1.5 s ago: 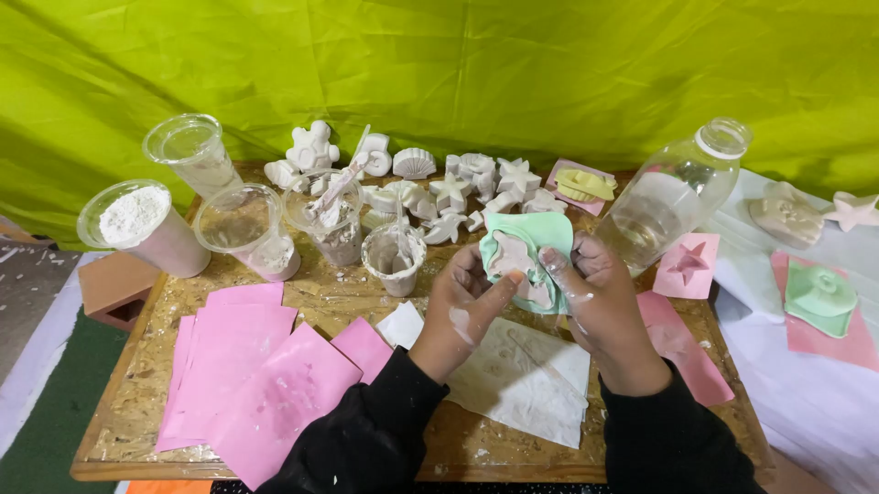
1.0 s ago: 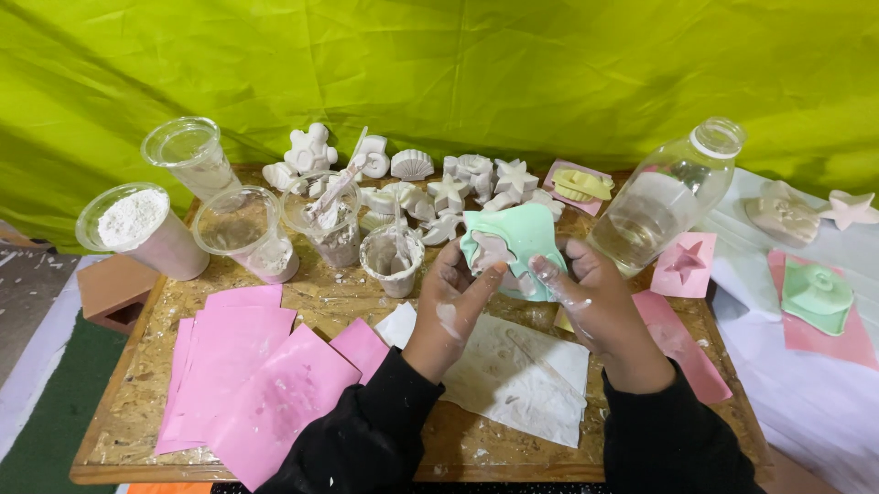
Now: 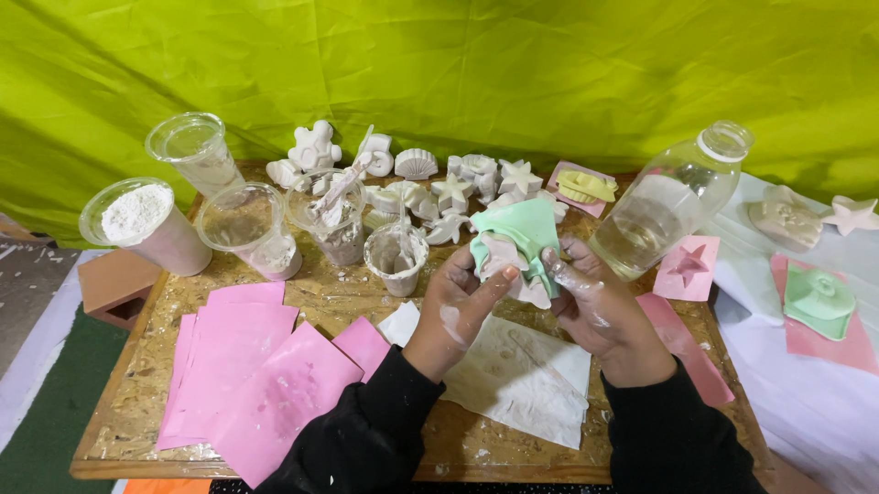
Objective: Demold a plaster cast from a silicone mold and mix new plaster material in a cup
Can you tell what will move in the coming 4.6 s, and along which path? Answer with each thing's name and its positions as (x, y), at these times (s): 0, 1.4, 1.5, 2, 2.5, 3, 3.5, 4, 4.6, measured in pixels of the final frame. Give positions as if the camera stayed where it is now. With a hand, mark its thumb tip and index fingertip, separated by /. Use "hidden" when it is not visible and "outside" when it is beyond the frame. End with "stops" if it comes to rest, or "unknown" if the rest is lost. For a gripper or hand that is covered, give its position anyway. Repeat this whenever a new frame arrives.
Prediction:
mint green silicone dolphin mold: (522, 236) (500, 238) (492, 240) (492, 255) (497, 289) (501, 320) (512, 309) (520, 307) (516, 302)
plaster dolphin cast: (510, 266) (523, 262) (523, 258) (528, 269) (550, 276) (569, 265) (577, 260) (564, 259) (570, 264)
left hand: (521, 267)/(512, 258) (482, 252)/(491, 258) (479, 249)/(484, 256) (480, 253)/(483, 254) (512, 279)/(492, 262) (494, 307)/(500, 293) (506, 289)/(493, 275) (526, 321)/(514, 268) (493, 307)/(512, 277)
right hand: (545, 251)/(539, 249) (533, 276)/(538, 230) (540, 275)/(539, 234) (521, 298)/(521, 247) (545, 309)/(560, 268) (569, 300)/(580, 259) (580, 290)/(587, 249) (566, 289)/(574, 248) (570, 299)/(574, 260)

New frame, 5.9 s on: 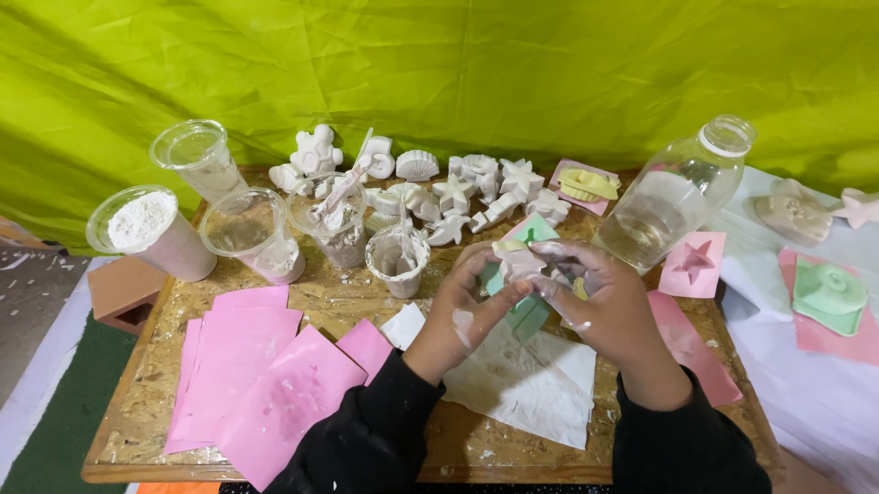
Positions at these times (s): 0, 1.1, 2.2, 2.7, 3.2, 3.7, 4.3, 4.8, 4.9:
mint green silicone dolphin mold: (525, 291) (764, 282) (700, 311) (697, 317) stops
plaster dolphin cast: (518, 261) (500, 264) (506, 261) (517, 261) (497, 273) (494, 275) (498, 294) stops
flat plaster-coated wooden stick: (547, 365) (547, 365) (547, 365) (547, 365) (544, 365) (531, 278) (488, 283) (503, 277) (497, 284)
left hand: (529, 290)/(513, 268) (495, 261)/(474, 237) (481, 250)/(512, 251) (490, 259)/(499, 227) (474, 244)/(506, 242) (466, 243)/(505, 266) (490, 258)/(510, 261) (491, 267)/(515, 267) (479, 262)/(514, 267)
right hand: (536, 287)/(544, 252) (803, 290)/(839, 294) (713, 320)/(766, 309) (672, 345)/(672, 323) (557, 371)/(559, 355) (555, 290)/(553, 269) (523, 297)/(518, 276) (536, 290)/(531, 268) (533, 298)/(539, 276)

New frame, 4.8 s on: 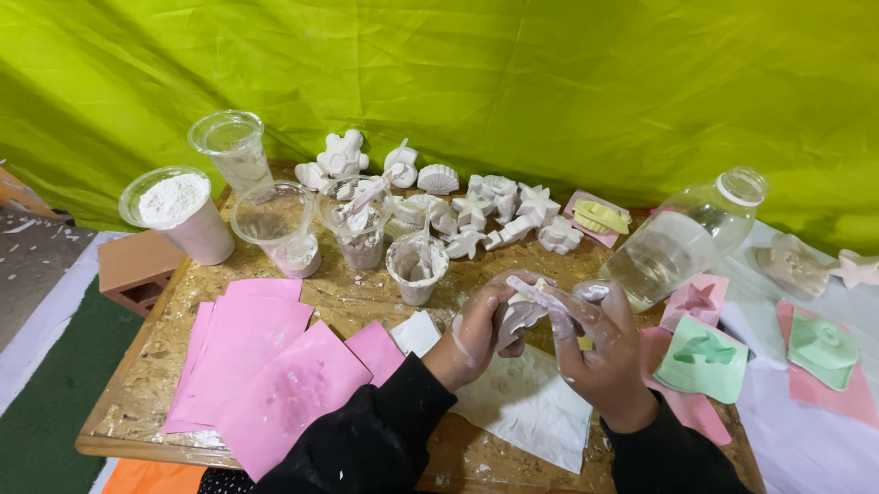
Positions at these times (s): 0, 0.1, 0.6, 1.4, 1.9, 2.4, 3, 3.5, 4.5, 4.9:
plaster dolphin cast: (522, 310) (522, 309) (519, 310) (517, 308) (517, 306) (507, 297) (513, 300) (523, 307) stops
flat plaster-coated wooden stick: (538, 295) (531, 301) (523, 306) (521, 299) (536, 290) (505, 310) (508, 318) (515, 326) (519, 309) (522, 303)
left hand: (514, 286)/(537, 288) (504, 279)/(536, 288) (509, 273)/(531, 286) (510, 273)/(531, 283) (506, 274)/(534, 281) (489, 265)/(514, 267) (497, 269)/(523, 270) (506, 274)/(532, 279) (510, 276)/(537, 279) (512, 279)/(534, 281)
right hand: (557, 312)/(555, 291) (553, 320)/(562, 299) (544, 320)/(554, 299) (539, 320)/(549, 314) (552, 308)/(564, 302) (528, 326)/(532, 319) (530, 332)/(528, 318) (552, 340)/(540, 327) (545, 327)/(540, 311) (545, 324)/(544, 311)

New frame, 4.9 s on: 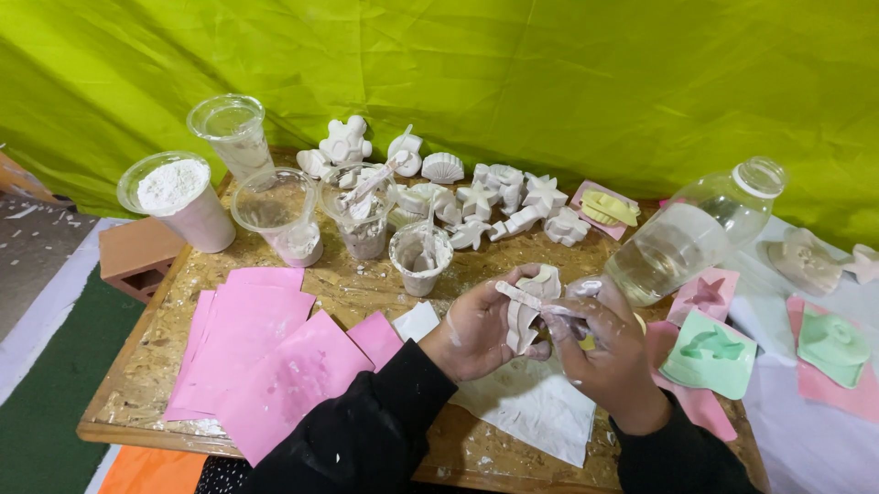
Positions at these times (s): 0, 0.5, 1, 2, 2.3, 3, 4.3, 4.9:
plaster dolphin cast: (529, 306) (531, 307) (529, 307) (525, 308) (521, 304) (517, 297) (512, 282) (512, 282)
flat plaster-coated wooden stick: (529, 299) (520, 311) (552, 284) (550, 279) (546, 281) (539, 287) (501, 324) (504, 319)
left hand: (517, 273)/(540, 275) (520, 273)/(542, 280) (522, 271)/(554, 293) (518, 269)/(542, 287) (517, 270)/(544, 276) (506, 267)/(528, 269) (492, 256)/(521, 256) (494, 256)/(522, 255)
right hand: (551, 320)/(550, 306) (544, 328)/(538, 311) (563, 302)/(577, 293) (565, 305)/(580, 296) (559, 307)/(575, 296) (559, 304)/(558, 293) (528, 338)/(519, 327) (528, 335)/(523, 322)

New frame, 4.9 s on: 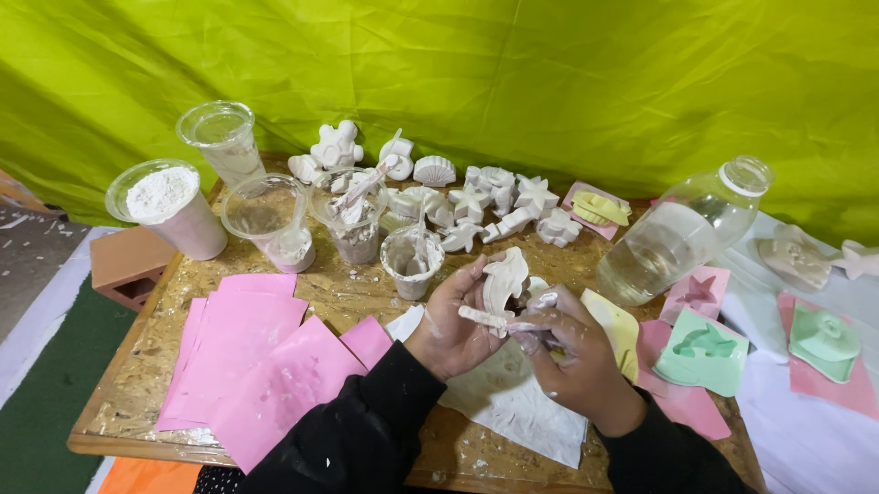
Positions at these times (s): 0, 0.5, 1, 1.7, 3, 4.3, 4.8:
flat plaster-coated wooden stick: (496, 321) (516, 314) (524, 317) (531, 336) (511, 320) (518, 321) (520, 316)
left hand: (486, 259)/(513, 258) (487, 266)/(513, 253) (483, 262)/(501, 257) (494, 269)/(498, 258) (472, 263)/(477, 250) (495, 268)/(509, 257) (498, 269)/(514, 258)
right hand: (520, 337)/(515, 324) (512, 348)/(529, 301) (532, 321)/(538, 307) (536, 329)/(532, 311) (525, 333)/(537, 307) (536, 333)/(542, 322) (536, 323)/(539, 320)

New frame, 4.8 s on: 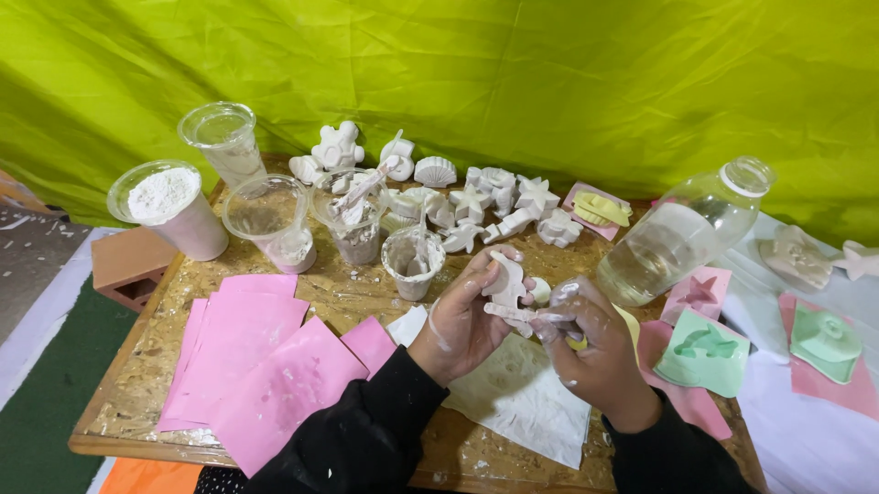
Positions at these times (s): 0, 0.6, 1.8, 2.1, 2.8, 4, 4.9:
plaster dolphin cast: (507, 288) (500, 284) (481, 279) (490, 278) (508, 286) (523, 311) (519, 295)
flat plaster-coated wooden stick: (521, 314) (525, 317) (520, 300) (533, 301) (518, 312) (537, 297) (521, 315)
left hand: (498, 267)/(515, 257) (487, 262)/(503, 254) (460, 268)/(474, 251) (465, 251)/(498, 241) (496, 267)/(528, 252) (520, 286)/(554, 275) (506, 272)/(540, 266)
right hand: (536, 321)/(539, 319) (540, 324)/(544, 324) (529, 314)/(522, 306) (546, 318)/(551, 292) (530, 328)/(541, 301) (548, 316)/(556, 289) (536, 328)/(537, 315)

